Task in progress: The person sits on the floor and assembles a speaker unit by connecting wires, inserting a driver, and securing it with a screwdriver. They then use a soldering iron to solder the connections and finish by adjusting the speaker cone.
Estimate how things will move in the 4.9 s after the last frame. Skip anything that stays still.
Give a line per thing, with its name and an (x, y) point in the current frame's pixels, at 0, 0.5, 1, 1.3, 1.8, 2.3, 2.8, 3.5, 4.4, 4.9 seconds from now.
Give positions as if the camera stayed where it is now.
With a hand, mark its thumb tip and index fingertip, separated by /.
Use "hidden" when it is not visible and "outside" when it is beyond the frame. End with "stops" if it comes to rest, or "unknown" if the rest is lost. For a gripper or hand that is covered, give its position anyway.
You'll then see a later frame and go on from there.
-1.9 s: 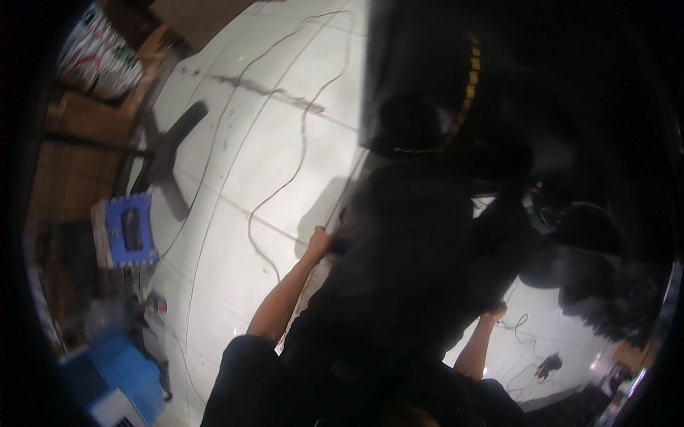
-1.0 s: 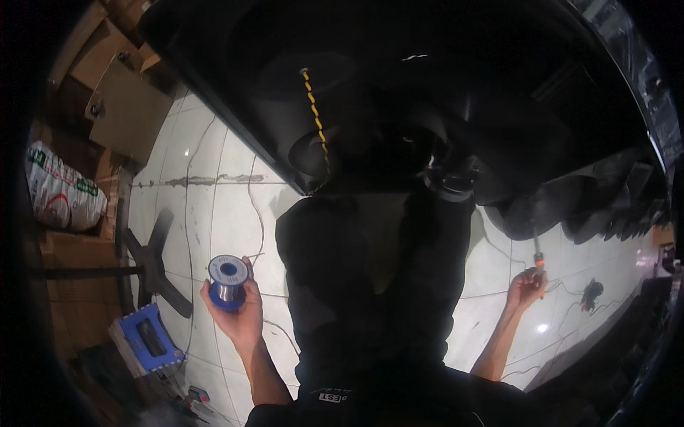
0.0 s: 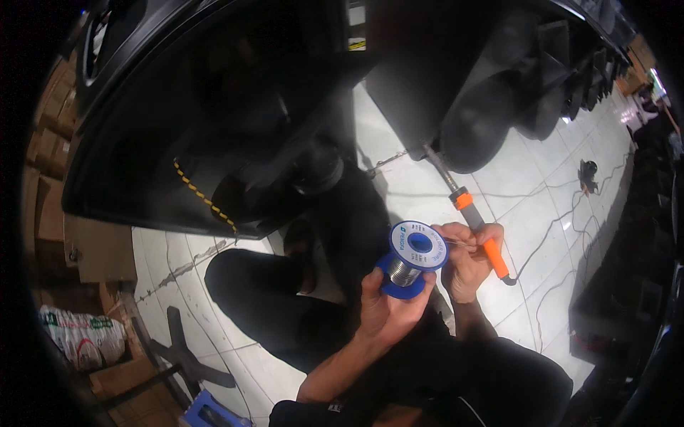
blue solder wire spool: (411, 259) (394, 278) (375, 272) (385, 274) (309, 233) (302, 222) (303, 220) (312, 211) (318, 210) (321, 211)
orange soldering iron: (470, 215) (453, 216) (437, 216) (457, 212) (466, 197) (429, 192) (417, 198) (416, 194) (417, 190) (417, 187)
left hand: (367, 274)/(402, 247) (411, 303)/(393, 252) (393, 277)/(374, 249) (386, 280)/(385, 257) (317, 235)/(304, 220) (313, 217)/(300, 208) (315, 211)/(299, 203) (325, 204)/(311, 198) (335, 207)/(317, 205) (337, 211)/(320, 207)
right hand: (450, 253)/(473, 238) (431, 243)/(457, 240) (418, 244)/(437, 239) (436, 240)/(429, 235) (502, 208)/(473, 184) (436, 202)/(432, 186) (418, 219)/(419, 204) (419, 216)/(418, 198) (421, 212)/(418, 197) (422, 210)/(418, 194)

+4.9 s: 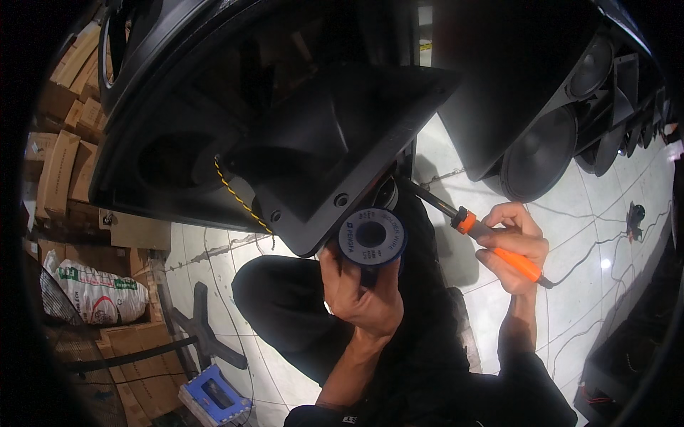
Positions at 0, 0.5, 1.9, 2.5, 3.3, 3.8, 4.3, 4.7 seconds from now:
blue solder wire spool: (371, 240) (379, 239) (387, 238) (358, 259) (363, 261) (359, 263) (353, 263) (328, 262)
orange soldering iron: (478, 231) (477, 230) (477, 231) (478, 232) (481, 231) (484, 230) (488, 227) (535, 200)
left hand: (388, 243)/(370, 235) (400, 247)/(375, 237) (401, 245)/(382, 233) (380, 259)/(349, 247) (382, 266)/(349, 250) (379, 267)/(345, 251) (375, 264)/(340, 251) (354, 261)/(323, 251)
right hand: (477, 255)/(477, 239) (478, 256)/(478, 239) (478, 257)/(477, 239) (473, 259)/(479, 240) (477, 260)/(483, 240) (483, 263)/(486, 239) (489, 258)/(492, 234) (555, 202)/(536, 188)

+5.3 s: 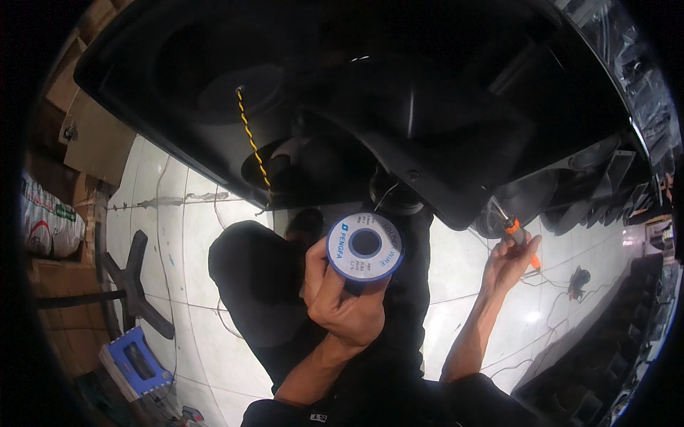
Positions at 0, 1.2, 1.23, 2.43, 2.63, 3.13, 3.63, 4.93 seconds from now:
blue solder wire spool: (363, 249) (344, 269) (343, 268) (247, 283) (237, 272) (251, 287) (293, 262) (336, 235)
orange soldering iron: (517, 235) (461, 243) (461, 242) (498, 294) (495, 297) (477, 307) (483, 267) (474, 246)
left hand: (393, 259)/(363, 237) (355, 266)/(337, 248) (354, 266)/(336, 248) (246, 292)/(244, 261) (231, 290)/(234, 259) (264, 318)/(244, 259) (304, 264)/(286, 241) (353, 240)/(332, 225)
right hand: (539, 238)/(521, 228) (479, 241)/(462, 237) (479, 242)/(461, 236) (510, 298)/(500, 282) (505, 307)/(499, 290) (488, 314)/(484, 292) (508, 276)/(492, 253) (510, 260)/(483, 231)

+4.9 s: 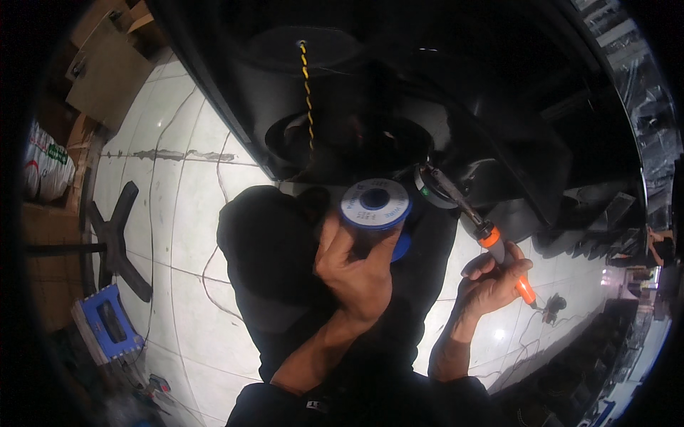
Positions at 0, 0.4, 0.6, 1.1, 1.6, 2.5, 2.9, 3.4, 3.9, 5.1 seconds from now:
blue solder wire spool: (378, 215) (352, 212) (323, 198) (297, 209) (353, 207) (384, 215) (389, 214) (393, 213) (399, 215) (386, 212)
orange soldering iron: (496, 248) (495, 269) (473, 249) (467, 245) (491, 245) (499, 249) (498, 246) stops
left hand: (395, 222)/(376, 203) (353, 214)/(346, 198) (328, 202)/(319, 189) (338, 203)/(328, 186) (365, 211)/(353, 194) (403, 224)/(383, 207) (408, 223)/(388, 203) (410, 224)/(391, 203) (414, 227)/(396, 204) (405, 223)/(384, 200)
right hand: (528, 266)/(505, 236) (512, 285)/(500, 256) (455, 268)/(478, 248) (459, 264)/(466, 233) (515, 262)/(497, 240) (530, 266)/(508, 247) (526, 263)/(509, 244) (526, 262)/(505, 244) (524, 263)/(505, 244) (523, 257)/(507, 241)

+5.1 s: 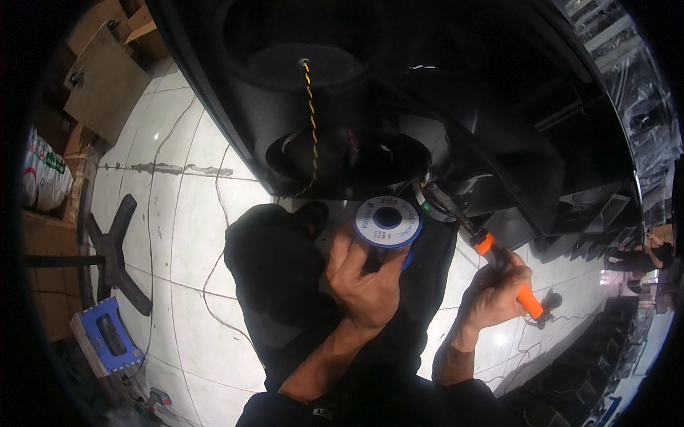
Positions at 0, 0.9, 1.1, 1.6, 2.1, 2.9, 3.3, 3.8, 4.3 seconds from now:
left hand: (407, 238)/(386, 218) (418, 238)/(399, 217) (418, 238)/(400, 219) (418, 238)/(398, 220) (417, 240)/(398, 222) (417, 241)/(399, 223) (416, 240)/(398, 221) (402, 236)/(381, 218) (402, 237)/(380, 219)
right hand: (521, 266)/(504, 251) (521, 269)/(504, 252) (523, 269)/(504, 251) (523, 269)/(504, 251) (524, 269)/(504, 251) (524, 271)/(504, 252) (523, 271)/(504, 252) (524, 272)/(504, 252) (522, 281)/(504, 256)

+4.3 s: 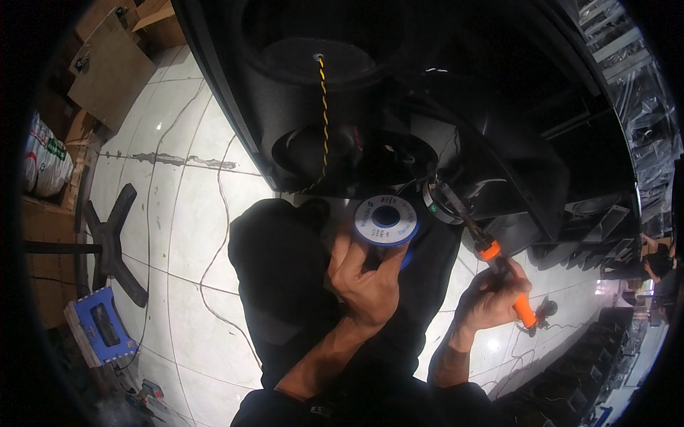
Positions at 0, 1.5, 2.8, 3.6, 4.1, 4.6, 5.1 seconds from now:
blue solder wire spool: (386, 226) (128, 273) hidden hidden hidden hidden hidden
orange soldering iron: (498, 263) (449, 268) (441, 256) stops
black horn tweeter with driver: (493, 165) hidden (479, 151) (349, 204) (338, 201) (336, 207) (329, 206)
left hand: (407, 236)/(386, 217) (115, 276)/(126, 236) (235, 302)/(238, 304) (268, 257)/(306, 214) (287, 247)/(321, 213) unknown
right hand: (523, 283)/(505, 258) (447, 267)/(443, 268) (552, 160)/(531, 168) (388, 322)/(402, 287) (368, 322)/(389, 271) (363, 307)/(366, 278) (347, 317)/(351, 279)

